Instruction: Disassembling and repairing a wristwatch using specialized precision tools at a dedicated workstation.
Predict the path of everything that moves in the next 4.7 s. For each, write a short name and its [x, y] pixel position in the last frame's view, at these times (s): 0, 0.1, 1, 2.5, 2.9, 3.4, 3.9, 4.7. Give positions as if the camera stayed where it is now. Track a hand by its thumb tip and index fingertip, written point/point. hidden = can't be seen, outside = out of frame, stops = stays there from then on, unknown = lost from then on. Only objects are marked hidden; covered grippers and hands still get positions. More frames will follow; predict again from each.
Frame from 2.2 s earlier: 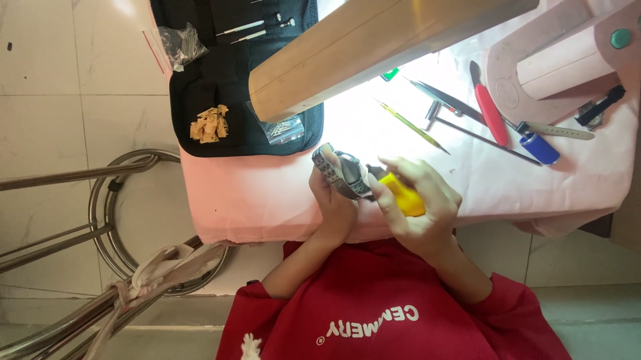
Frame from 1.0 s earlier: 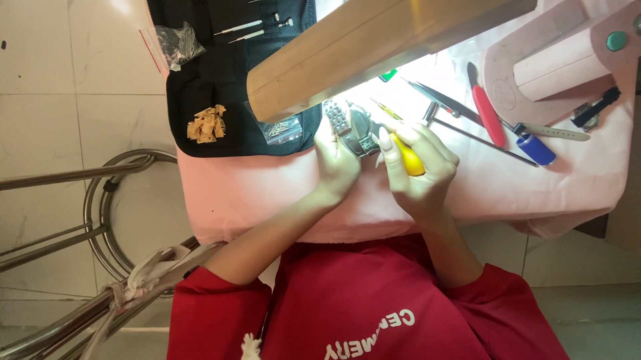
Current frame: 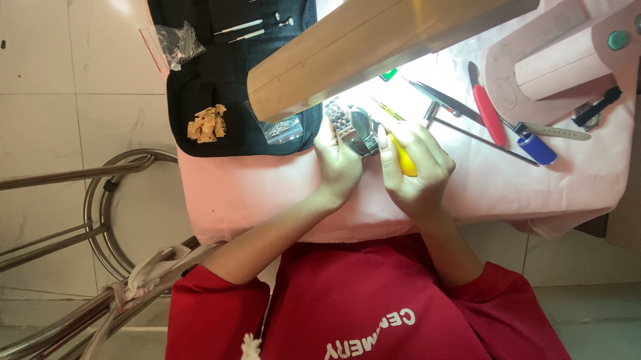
steel wristwatch with metal link bracelet: [354, 128] [353, 128] [358, 128] [378, 131] [374, 131] [373, 130] [373, 131] [379, 119]
yellow-handled case opener knife: [403, 157] [402, 157] [404, 155] [426, 143] [425, 144] [427, 144] [429, 146] [421, 139]
left hand: [346, 112]/[362, 109] [348, 114]/[363, 110] [339, 120]/[358, 114] [377, 112]/[381, 105] [370, 112]/[382, 109] [367, 114]/[380, 113] [367, 114]/[381, 118] [367, 120]/[379, 116]
right hand: [380, 136]/[387, 128] [381, 134]/[386, 127] [385, 139]/[391, 133] [398, 136]/[389, 130] [397, 139]/[387, 134] [399, 139]/[388, 133] [399, 139]/[389, 134] [375, 154]/[395, 108]

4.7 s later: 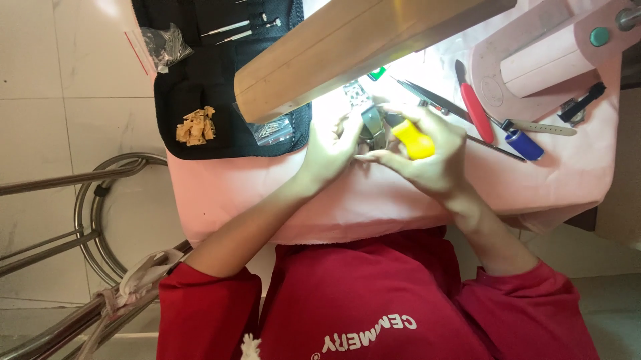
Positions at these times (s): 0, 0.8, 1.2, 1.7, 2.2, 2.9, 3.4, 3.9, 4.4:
steel wristwatch with metal link bracelet: [369, 118] [351, 128] [341, 131] [353, 129] [366, 124] [371, 126] [370, 132] [372, 132] [387, 132]
yellow-handled case opener knife: [410, 137] [402, 143] [589, 112] [587, 112] [605, 134] [439, 102] [432, 105] [430, 106] [438, 103]
small round strapless watch case: [572, 113] [572, 113] [570, 104] [567, 94] [564, 110] [404, 113] [395, 115] [395, 114] [399, 111]
black watch strap: [582, 102] [582, 102] [582, 102] [591, 73] [542, 111] [559, 130] stops
left hand: [357, 119]/[368, 115] [346, 117]/[361, 145] [330, 111]/[355, 122] [341, 108]/[362, 123] [354, 104]/[376, 117] [365, 108]/[385, 135] [360, 118]/[374, 141] [364, 120]/[380, 142] [383, 129]/[388, 95]
right hand: [365, 152]/[383, 107] [371, 151]/[378, 127] [552, 90]/[585, 93] [557, 104]/[594, 91] [539, 123]/[577, 104] [413, 93]/[417, 106] [407, 100]/[408, 112] [408, 104]/[405, 113] [413, 100]/[409, 104]

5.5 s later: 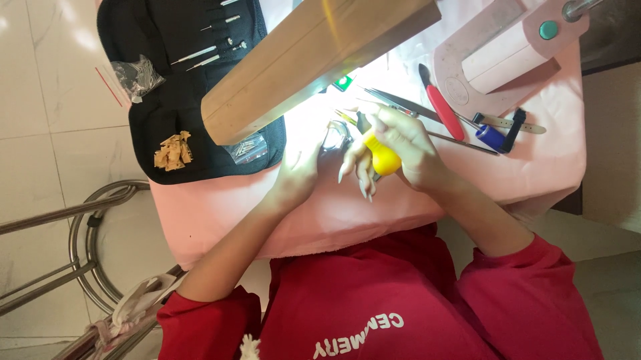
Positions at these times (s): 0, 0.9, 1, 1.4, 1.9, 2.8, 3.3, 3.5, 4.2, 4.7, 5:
yellow-handled case opener knife: [380, 150] [368, 168] [368, 168] [369, 168] [369, 168] [364, 162] [363, 162] [364, 162] [365, 162] stops
left hand: [332, 132]/[335, 110] [318, 121]/[340, 138] [320, 119]/[341, 137] [324, 121]/[342, 138] [325, 122]/[341, 126] [325, 123]/[326, 115] [324, 119]/[327, 112] [324, 122]/[327, 116] [325, 123]/[329, 121] [321, 119]/[330, 150] [326, 121]/[338, 122]
right hand: [372, 128]/[344, 122] [350, 152]/[326, 129] [350, 152]/[328, 128] [350, 150]/[329, 126] [352, 151]/[329, 130] [346, 140]/[332, 116] [349, 138]/[333, 119] [349, 140]/[334, 120] [353, 137]/[335, 127] [362, 129]/[339, 116] [358, 130]/[336, 141]

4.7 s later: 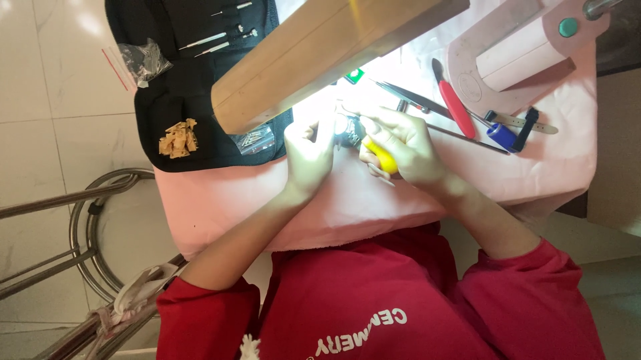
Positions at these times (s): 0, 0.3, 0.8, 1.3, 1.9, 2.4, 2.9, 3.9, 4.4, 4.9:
left hand: [331, 113]/[339, 144] [336, 114]/[348, 116] [328, 116]/[345, 120] [328, 115]/[339, 109] [328, 121]/[333, 106] [330, 117]/[333, 103] [335, 114]/[336, 104] [332, 115]/[332, 111] [334, 108]/[343, 126] [329, 108]/[348, 140]
right hand: [373, 124]/[350, 110] [369, 125]/[346, 135] [365, 143]/[349, 133] [360, 143]/[348, 132] [360, 135]/[343, 122] [363, 130]/[342, 117] [360, 138]/[342, 127] [358, 138]/[340, 120] stops

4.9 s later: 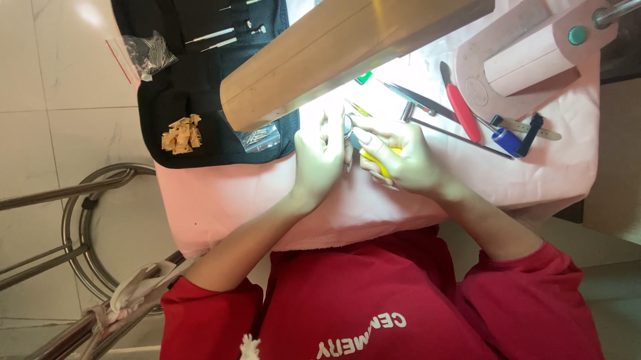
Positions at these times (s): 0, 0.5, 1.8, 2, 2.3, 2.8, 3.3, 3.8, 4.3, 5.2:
small round strapless watch case: [348, 126] [351, 128] [348, 129] [348, 127] [350, 127] [351, 129] [349, 128] [352, 133] [351, 126] [342, 152]
left hand: [338, 107]/[355, 140] [338, 114]/[355, 123] [339, 122]/[354, 134] [337, 123]/[347, 127] [338, 120]/[344, 118] [338, 121]/[341, 106] [336, 124]/[343, 116] [340, 126]/[353, 142] [337, 118]/[357, 142] [341, 172]/[343, 138]
right hand: [365, 134]/[346, 120] [366, 129]/[345, 124] [368, 129]/[350, 136] [369, 139]/[351, 140] [372, 139]/[353, 138] [365, 140]/[352, 151] [360, 138]/[352, 156] [367, 124]/[361, 155] [375, 130]/[355, 114] [368, 149]/[367, 140]

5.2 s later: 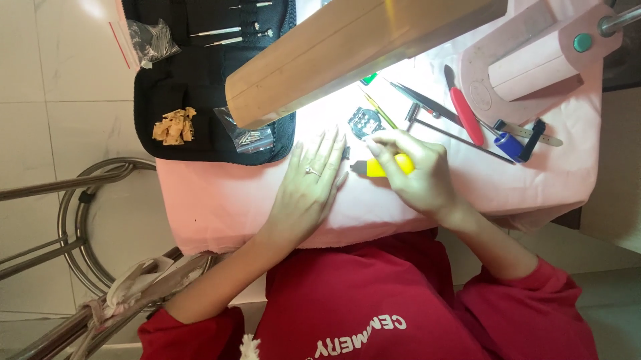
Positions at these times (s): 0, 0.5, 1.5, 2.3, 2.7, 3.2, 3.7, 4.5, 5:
yellow-handled case opener knife: [384, 166] [382, 152] stops
small round strapless watch case: [346, 153] [345, 153] [321, 171] [336, 189] [338, 179] [343, 181] [341, 178] [344, 182] [348, 183]
left hand: [344, 172]/[347, 139] [344, 174]/[346, 138] [334, 174]/[324, 150] [341, 196]/[337, 190] [336, 194]/[319, 166] [331, 203]/[320, 160] [338, 204]/[320, 160] [334, 204]/[322, 161] [337, 209]/[321, 165]
right hand: [372, 150]/[371, 142] [380, 121]/[380, 103] [442, 25]/[446, 3] [342, 145]/[341, 156] [344, 185]/[343, 161] [340, 193]/[342, 170] [353, 172]/[347, 168] [341, 193]/[339, 166] [342, 195]/[346, 168]

